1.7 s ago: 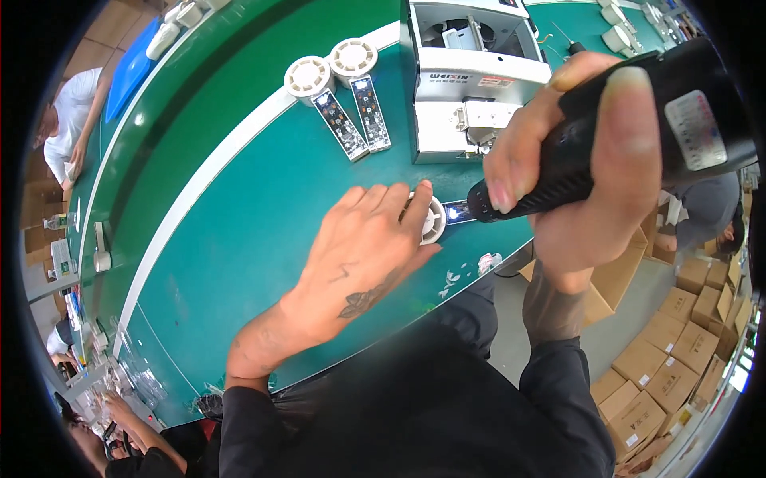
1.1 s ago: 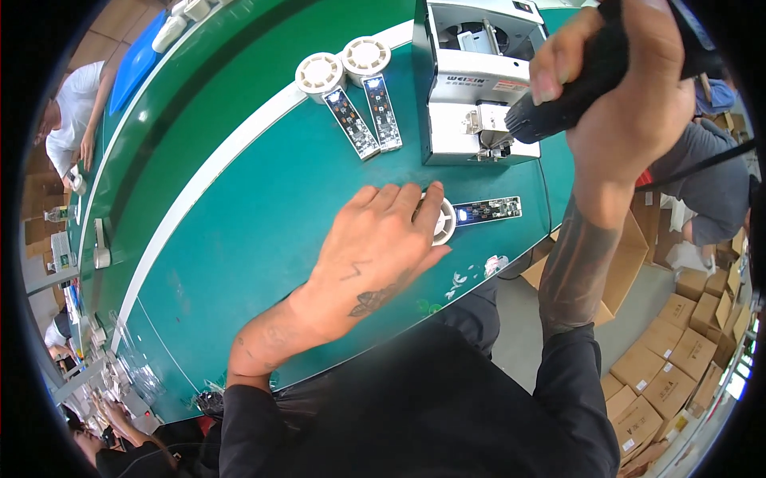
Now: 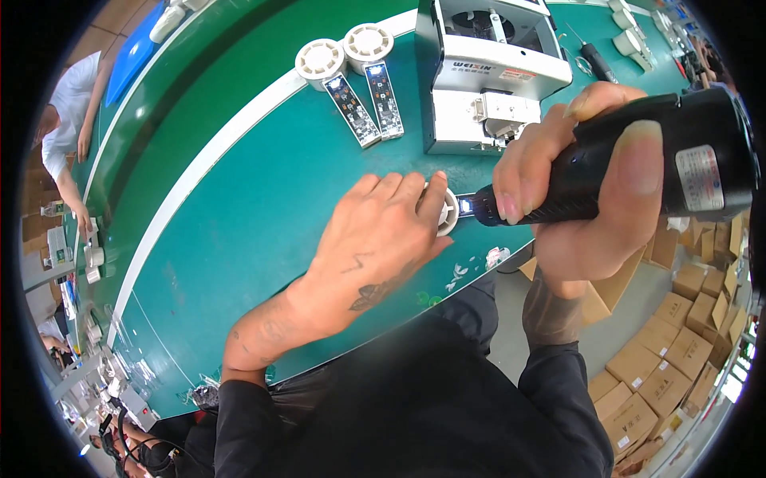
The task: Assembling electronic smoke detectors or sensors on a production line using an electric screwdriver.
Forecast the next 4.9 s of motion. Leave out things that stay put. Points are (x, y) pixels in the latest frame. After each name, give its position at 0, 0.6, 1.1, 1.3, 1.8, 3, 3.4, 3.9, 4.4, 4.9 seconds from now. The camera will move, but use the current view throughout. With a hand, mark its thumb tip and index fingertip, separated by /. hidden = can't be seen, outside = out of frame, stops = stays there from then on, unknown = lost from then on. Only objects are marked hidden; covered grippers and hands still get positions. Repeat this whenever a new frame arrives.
black electric screwdriver: (616, 165) (639, 267) (581, 209) (569, 198) (570, 192) (667, 172) (639, 170) (638, 209) (661, 78) (639, 133)
white round-headed device with exposed circuit board: (458, 208) (467, 212) (256, 253) (166, 162) (126, 133) stops
white round-headed device with exposed circuit board: (337, 87) (337, 87) (337, 87) (337, 87) (341, 81) (421, 199) stops
left hand: (434, 245)/(438, 182) (437, 243)/(438, 186) (264, 324)/(258, 247) (174, 187)/(162, 177) (311, 102)/(325, 39) (407, 220)/(394, 173) stops
right hand: (666, 138)/(580, 94) (698, 309)/(663, 226) (627, 178)/(602, 167) (611, 171)/(589, 164) (613, 168)/(589, 159) (697, 142)/(642, 76) (686, 162)/(632, 96) (674, 219)/(638, 138) (697, 48)/(629, 4) (686, 111)/(620, 69)

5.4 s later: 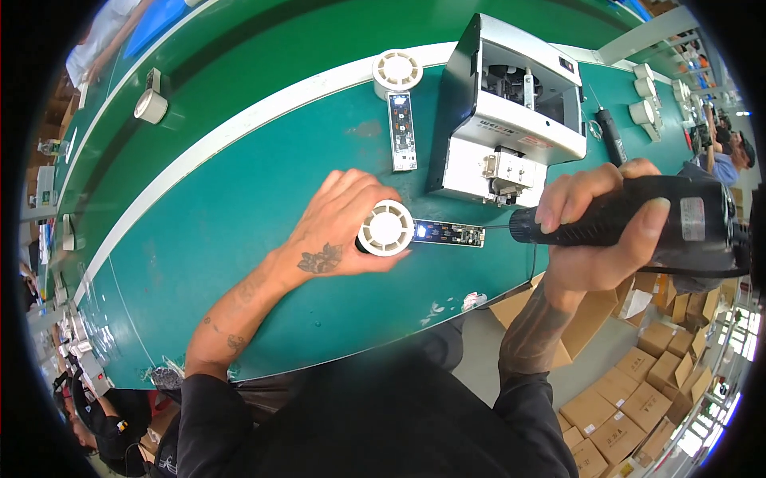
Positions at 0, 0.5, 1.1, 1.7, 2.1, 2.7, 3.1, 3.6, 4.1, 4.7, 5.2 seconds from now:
black electric screwdriver: (622, 221) (619, 228) (613, 233) (654, 190) (637, 239) (645, 239) (650, 171) (656, 215) (627, 213) (604, 191) (606, 221)
white round-headed device with exposed circuit board: (416, 231) (417, 231) (416, 229) (446, 235) (446, 237) (449, 237) (448, 238) (445, 238) (444, 238) (445, 238) (439, 235)
left hand: (399, 249)/(396, 206) (399, 250)/(399, 206) (392, 250)/(397, 205) (424, 249)/(423, 209) (426, 250)/(423, 208) (426, 250)/(423, 209) (427, 250)/(423, 209) (426, 252)/(423, 209) (425, 251)/(422, 209) stops
right hand: (669, 215)/(624, 158) (683, 242)/(641, 163) (661, 274)/(624, 182) (713, 213)/(661, 115) (693, 244)/(625, 154) (727, 251)/(680, 140) (684, 128)/(634, 92) (722, 201)/(669, 122) (692, 190)/(622, 121) (631, 168)/(564, 117) (602, 232)/(566, 149)

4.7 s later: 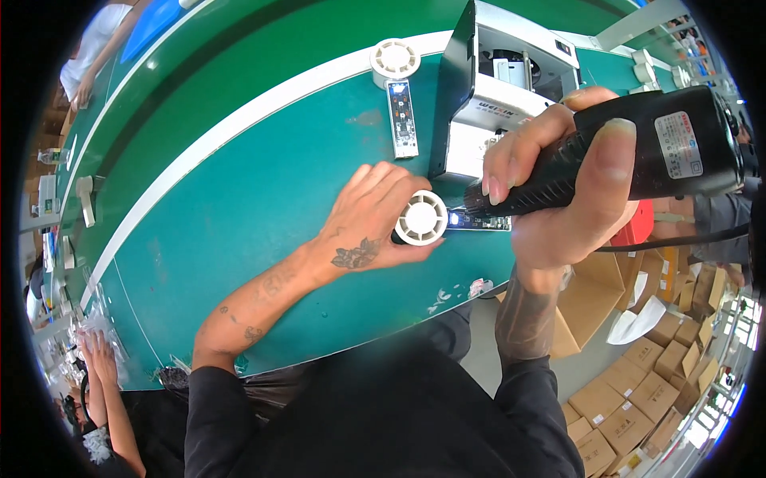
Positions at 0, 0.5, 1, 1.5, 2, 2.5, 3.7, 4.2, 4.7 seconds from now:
black electric screwdriver: (604, 158) (608, 186) (654, 137) (617, 211) (603, 213) (602, 258) (575, 214) (570, 209) (689, 209)
white round-headed device with exposed circuit board: (450, 219) (442, 217) (445, 218) (448, 219) (439, 221) (447, 233) (203, 29) (166, 83) (166, 83)
white round-headed device with exposed circuit board: (397, 88) (397, 88) (397, 88) (397, 88) (397, 88) (397, 88) (397, 88) (379, 113) (435, 210)
right hand: (628, 130)/(560, 90) (605, 193)/(564, 120) (683, 90)/(628, 65) (652, 208)/(589, 124) (634, 210)/(580, 128) (619, 244)/(570, 170) (610, 196)/(594, 185) (607, 195)/(581, 169) (751, 258)/(717, 141)

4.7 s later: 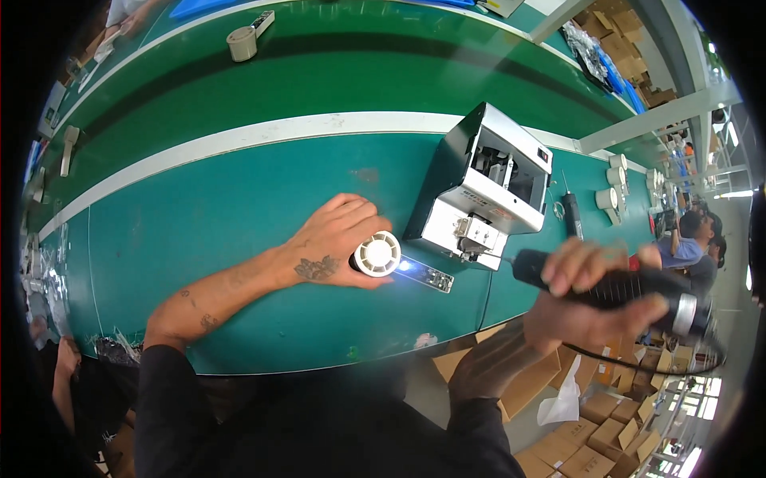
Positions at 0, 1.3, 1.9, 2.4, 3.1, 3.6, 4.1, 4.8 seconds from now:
black electric screwdriver: (610, 287) (554, 294) (557, 301) (552, 306) (586, 290) (566, 277) (557, 273) (555, 276)
right hand: (667, 320)/(646, 237) (595, 289)/(575, 247) (598, 298)/(580, 254) (595, 314)/(576, 264) (653, 312)/(636, 234) (618, 267)/(590, 220) (600, 258)/(574, 223) (599, 263)/(575, 233)

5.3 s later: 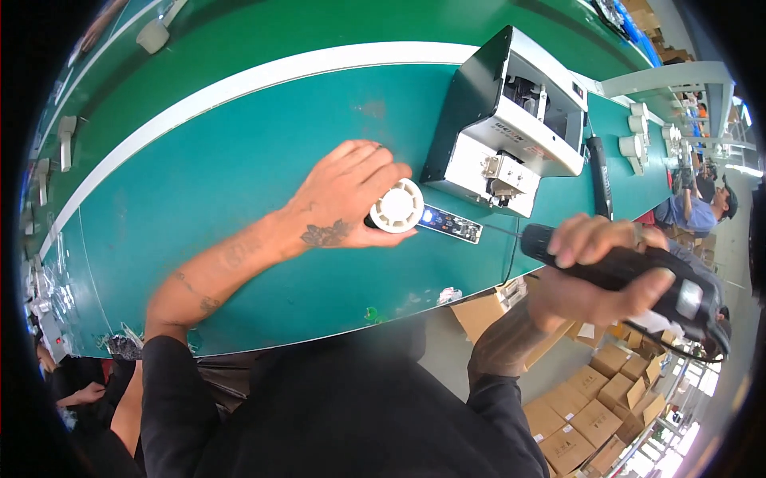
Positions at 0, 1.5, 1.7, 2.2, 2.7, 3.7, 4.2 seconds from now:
black electric screwdriver: (616, 270) (607, 197) (604, 190) (654, 244) (619, 227) (596, 252) (602, 276)
white round-headed device with exposed circuit board: (424, 214) (438, 222) (437, 221) (440, 223) (440, 224) (440, 227) (428, 219)
left hand: (403, 226)/(403, 176) (421, 236)/(420, 187) (420, 235)/(419, 185) (420, 236)/(420, 188) (419, 236)/(419, 188) (420, 236)/(422, 187) (416, 237)/(425, 193)
right hand: (667, 288)/(651, 226) (615, 160)/(581, 141) (597, 151)/(563, 151) (709, 245)/(684, 175) (638, 191)/(617, 163) (598, 235)/(588, 183) (501, 263)/(551, 201)

